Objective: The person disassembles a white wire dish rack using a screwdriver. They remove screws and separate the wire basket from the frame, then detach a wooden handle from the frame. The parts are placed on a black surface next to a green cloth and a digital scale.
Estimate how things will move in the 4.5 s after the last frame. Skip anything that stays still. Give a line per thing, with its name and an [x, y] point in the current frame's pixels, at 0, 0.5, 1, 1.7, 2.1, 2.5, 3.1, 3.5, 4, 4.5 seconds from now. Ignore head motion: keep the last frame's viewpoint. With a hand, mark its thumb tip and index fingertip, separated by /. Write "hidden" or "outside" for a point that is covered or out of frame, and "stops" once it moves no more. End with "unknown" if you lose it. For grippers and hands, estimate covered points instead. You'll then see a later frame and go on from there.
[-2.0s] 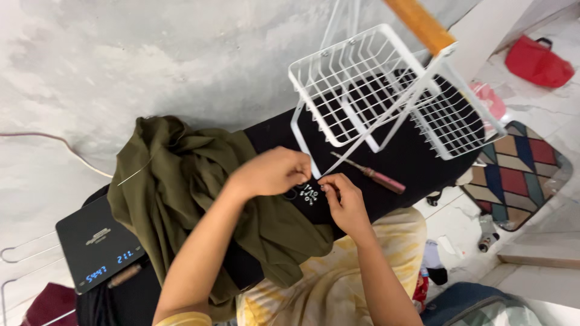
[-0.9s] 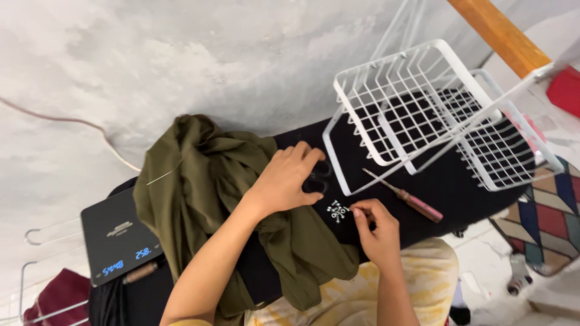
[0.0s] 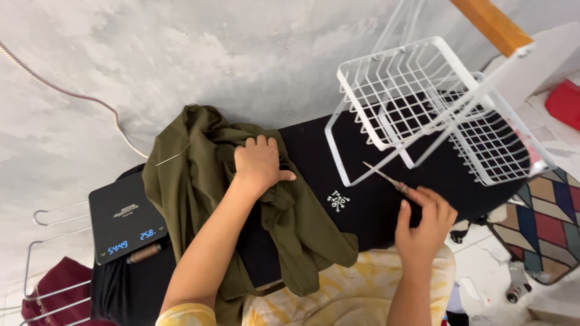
white wire rack with wooden handle: [412, 93] [412, 93] [418, 90] [420, 85] [448, 92] [466, 93] [455, 83] [440, 81] [428, 66] [422, 68]
pink-handled screwdriver: [401, 187] [403, 189] [446, 223] [461, 230] [463, 229] [466, 231] [466, 233] [448, 211] [455, 181] [453, 182]
small metal screw: hidden hidden hidden hidden hidden [410, 106] [420, 114] [418, 115] [415, 119] [414, 121]
left hand: [291, 180]/[265, 151] [295, 171]/[274, 140] [350, 102]/[348, 83] [348, 112]/[343, 112] [405, 141]/[387, 144] [390, 106]/[373, 69] [415, 124]/[411, 111] [417, 122]/[416, 109] [409, 122]/[417, 110] [407, 124]/[415, 114]
right hand: [405, 201]/[413, 191] [419, 205]/[422, 193] [468, 247]/[468, 233] [476, 257]/[473, 241] [477, 258]/[475, 242] [480, 260]/[477, 243] [484, 267]/[477, 250] [457, 242]/[474, 227] [479, 203]/[485, 191] [477, 204]/[484, 192]

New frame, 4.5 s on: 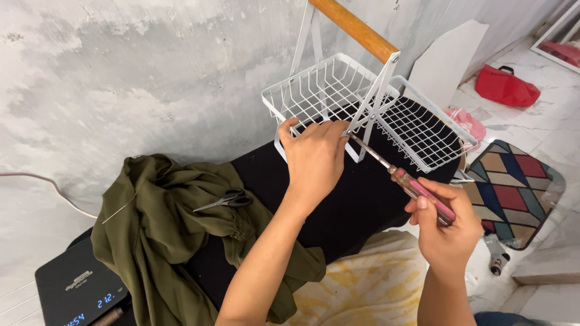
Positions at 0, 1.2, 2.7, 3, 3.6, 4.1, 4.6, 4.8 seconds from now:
right hand: [422, 195]/[425, 183] [408, 204]/[402, 199] [432, 198]/[442, 188] [418, 195]/[433, 194] [420, 195]/[448, 190] stops

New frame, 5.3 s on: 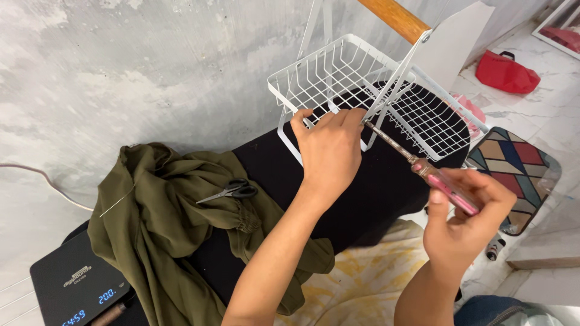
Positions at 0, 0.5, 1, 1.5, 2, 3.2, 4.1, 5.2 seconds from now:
pink-handled screwdriver: [422, 167] [424, 166] [421, 168] [422, 167] [421, 169] [417, 173] stops
right hand: [438, 190]/[463, 181] [432, 190]/[465, 179] [432, 188]/[460, 186] [436, 185]/[454, 186] [432, 191]/[448, 186] [429, 196]/[445, 193] [431, 191]/[442, 185] [439, 191]/[449, 185]

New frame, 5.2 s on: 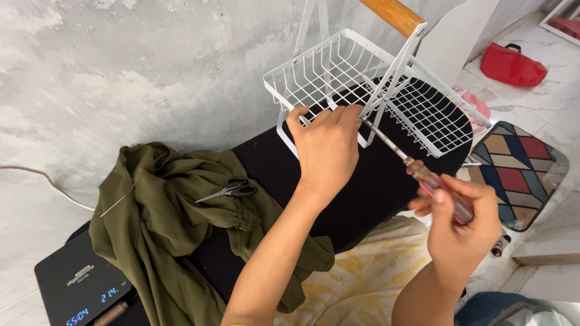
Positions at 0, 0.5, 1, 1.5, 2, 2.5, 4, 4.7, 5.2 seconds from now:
pink-handled screwdriver: [416, 169] [418, 167] [415, 168] [414, 168] [415, 169] [413, 174] [405, 107] [394, 169] [339, 186]
left hand: [354, 123]/[358, 111] [354, 123]/[357, 111] [353, 122]/[357, 110] [351, 122]/[355, 110] [352, 121]/[356, 110] [354, 122]/[359, 110] [355, 117]/[358, 109] [346, 107]/[345, 107] [350, 107]/[349, 109]
right hand: [439, 187]/[449, 181] [430, 187]/[444, 182] [433, 183]/[452, 182] [436, 182]/[448, 177] [436, 184]/[445, 179] [430, 187]/[439, 182] [361, 118]/[370, 118] [361, 170]/[370, 168] [325, 193]/[331, 190]

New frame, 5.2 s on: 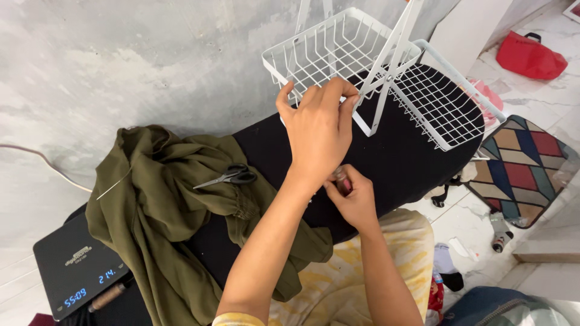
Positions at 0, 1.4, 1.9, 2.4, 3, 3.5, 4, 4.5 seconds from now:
white wire rack with wooden handle: [345, 57] [350, 62] [343, 61] [340, 67] [348, 82] [347, 84] [351, 89] [350, 90]
pink-handled screwdriver: [340, 177] [326, 177] [414, 172] [429, 177] [412, 194] [412, 198] [427, 203] [427, 201]
left hand: [354, 95]/[352, 97] [310, 206]/[308, 194] [379, 108]/[364, 62] [352, 113]/[368, 97] [361, 136]/[380, 114] [360, 139]/[377, 115] [361, 156]/[402, 129] [363, 158]/[399, 127]
right hand: [325, 183]/[332, 180] [328, 188]/[335, 184] [416, 195]/[406, 174] [438, 208]/[444, 181] [424, 225]/[429, 198] [422, 230]/[428, 202] [447, 227]/[452, 226] [424, 226]/[434, 230]

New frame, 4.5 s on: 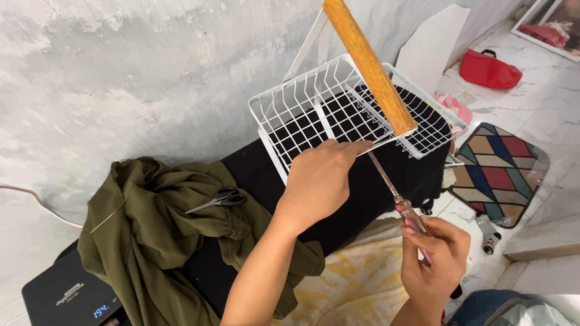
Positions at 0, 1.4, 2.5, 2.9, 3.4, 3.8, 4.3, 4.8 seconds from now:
right hand: [404, 230]/[413, 232] [433, 224]/[429, 218] [429, 224]/[426, 218] [433, 234]/[441, 214] [428, 233]/[441, 218] [419, 226]/[425, 225] [416, 226]/[428, 224] [421, 227]/[429, 226]

